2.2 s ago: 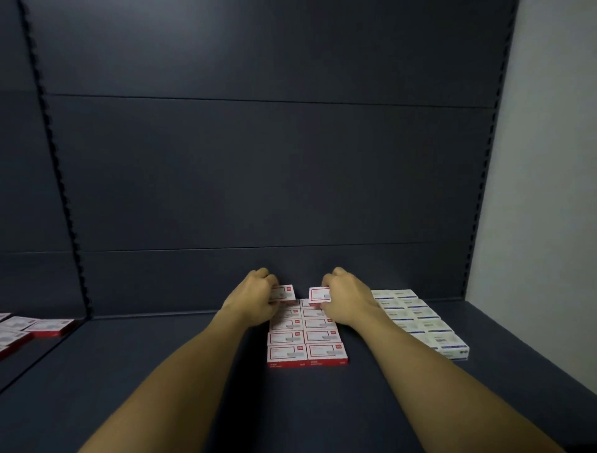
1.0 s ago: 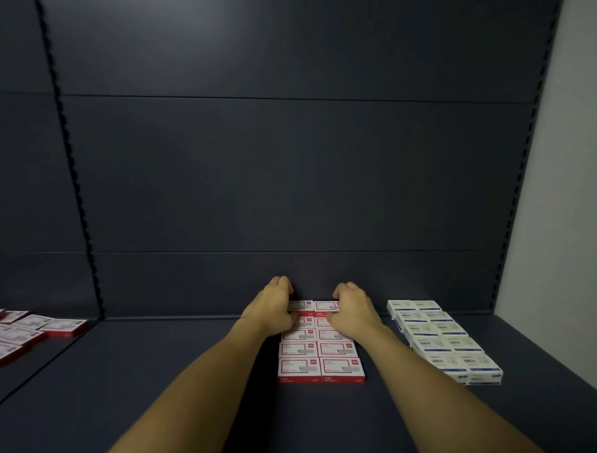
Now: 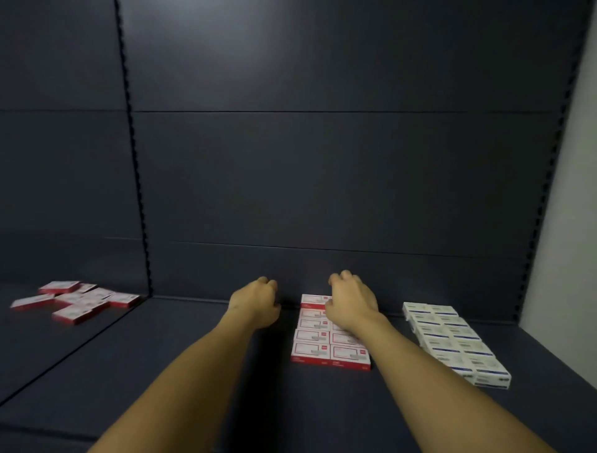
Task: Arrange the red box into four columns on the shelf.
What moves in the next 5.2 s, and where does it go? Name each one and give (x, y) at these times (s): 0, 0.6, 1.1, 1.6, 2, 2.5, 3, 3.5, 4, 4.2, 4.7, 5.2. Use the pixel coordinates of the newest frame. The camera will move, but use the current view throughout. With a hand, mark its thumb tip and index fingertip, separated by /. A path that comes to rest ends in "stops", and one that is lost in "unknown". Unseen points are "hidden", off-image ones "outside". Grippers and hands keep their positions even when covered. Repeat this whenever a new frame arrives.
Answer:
red and white small box: (60, 286) (60, 286) (60, 286) (60, 286) (60, 286) (60, 286) (62, 286) (61, 287) (48, 287) (46, 288) (49, 288) (43, 289)
red and white small box: (71, 298) (71, 298) (71, 298) (71, 298) (71, 298) (71, 298) (68, 299) (65, 299) (75, 284) (74, 285) (60, 294) (50, 297)
left hand: (278, 301)/(273, 289) (144, 338)/(140, 313) (6, 348)/(9, 324) outside outside (25, 298)/(24, 295) (48, 291)/(61, 271) (44, 297)/(54, 272) (40, 297)/(47, 276) stops
right hand: (329, 298)/(332, 278) (223, 330)/(231, 308) (123, 334)/(141, 312) (59, 322)/(79, 307) (51, 302)/(71, 287) (60, 300)/(85, 287) (52, 300)/(79, 290) (48, 304)/(67, 288) (61, 290)/(73, 275) (64, 292)/(72, 273) (49, 300)/(54, 290) (35, 301)/(45, 285)

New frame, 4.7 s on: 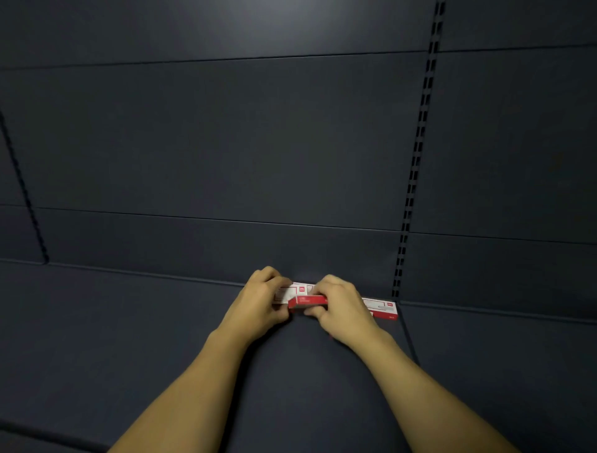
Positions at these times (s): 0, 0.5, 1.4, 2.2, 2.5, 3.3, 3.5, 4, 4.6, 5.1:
red and white small box: (292, 291) (289, 293) (337, 288) (478, 325) outside outside outside outside outside outside
red and white small box: (309, 300) (304, 304) (387, 297) outside outside outside outside outside outside outside
left hand: (288, 306)/(293, 283) (295, 305)/(291, 282) (336, 298)/(338, 272) (476, 342)/(481, 315) outside outside outside outside outside outside
right hand: (309, 308)/(309, 295) (301, 310)/(301, 290) (387, 312)/(391, 284) outside outside outside outside outside outside outside

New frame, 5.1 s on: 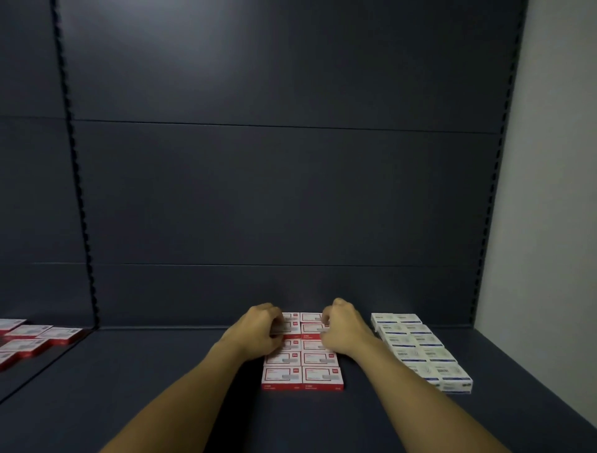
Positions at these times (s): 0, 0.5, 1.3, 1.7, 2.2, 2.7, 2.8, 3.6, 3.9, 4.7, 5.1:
left hand: (283, 335)/(285, 319) (282, 336)/(281, 318) (281, 334)/(270, 319) (276, 338)/(269, 314) (214, 336)/(208, 330) (120, 366)/(112, 371) (98, 375)/(90, 378) outside outside outside outside
right hand: (325, 331)/(322, 319) (321, 333)/(323, 325) (324, 333)/(328, 326) (327, 337)/(333, 320) (304, 333)/(304, 312) (222, 357)/(232, 332) (204, 361)/(215, 334) outside/(25, 390) outside outside/(16, 311) outside/(13, 317)

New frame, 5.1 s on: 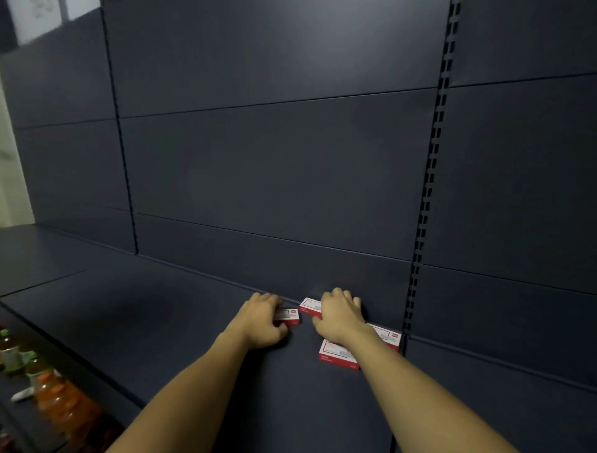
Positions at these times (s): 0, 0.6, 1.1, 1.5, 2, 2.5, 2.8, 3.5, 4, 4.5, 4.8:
red and white small box: (286, 317) (289, 314) (288, 302) (330, 320) (375, 378) (479, 431) outside outside outside outside outside
red and white small box: (312, 306) (313, 307) (330, 304) (392, 330) (480, 405) outside outside hidden hidden outside outside
left hand: (284, 323)/(281, 304) (282, 321)/(283, 303) (282, 307)/(286, 288) (331, 330)/(329, 304) (365, 396)/(366, 364) outside/(467, 403) outside outside outside outside outside
right hand: (315, 314)/(327, 301) (316, 314)/(321, 303) (345, 313)/(337, 300) (407, 342)/(407, 327) (503, 425)/(502, 394) outside outside unknown

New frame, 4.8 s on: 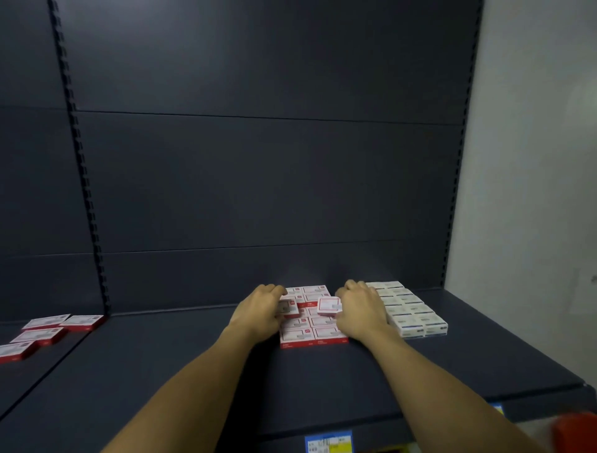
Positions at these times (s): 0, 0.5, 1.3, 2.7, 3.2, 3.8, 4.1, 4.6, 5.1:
left hand: (284, 312)/(285, 289) (293, 315)/(288, 296) (292, 314)/(278, 298) (228, 320)/(219, 310) (139, 355)/(131, 337) outside outside outside outside
right hand: (340, 310)/(336, 294) (334, 313)/(327, 297) (326, 310)/(334, 296) (304, 303)/(304, 288) (222, 331)/(226, 312) (102, 360)/(122, 337) (56, 372)/(79, 347) (51, 345)/(68, 329) (42, 331)/(55, 321)

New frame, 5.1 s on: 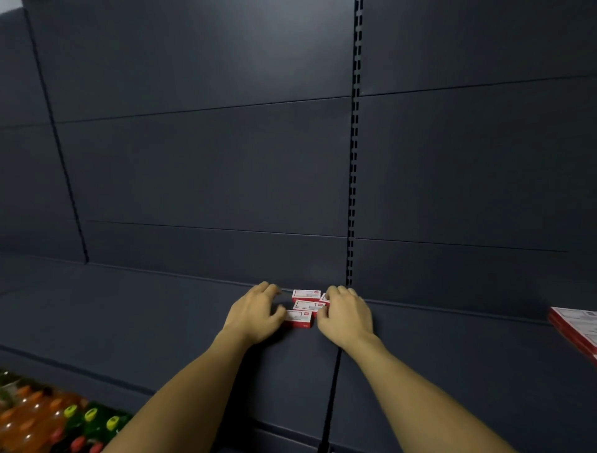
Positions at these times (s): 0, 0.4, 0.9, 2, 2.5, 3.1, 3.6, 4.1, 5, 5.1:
red and white small box: (297, 318) (297, 318) (294, 318) (292, 315) (288, 309) (375, 309) (441, 338) (544, 384) outside outside
red and white small box: (309, 306) (309, 306) (309, 307) (315, 306) (336, 303) (429, 332) (553, 375) outside outside outside
left hand: (282, 304)/(280, 294) (286, 306)/(290, 294) (289, 323)/(291, 307) (288, 321)/(290, 306) (284, 320)/(284, 304) (368, 319)/(367, 304) (435, 352)/(429, 329) (547, 404)/(528, 371) outside outside
right hand: (324, 305)/(327, 297) (317, 311)/(319, 295) (311, 315)/(317, 308) (310, 313)/(319, 303) (334, 313)/(337, 296) (437, 344)/(441, 312) (573, 397)/(581, 358) outside outside outside

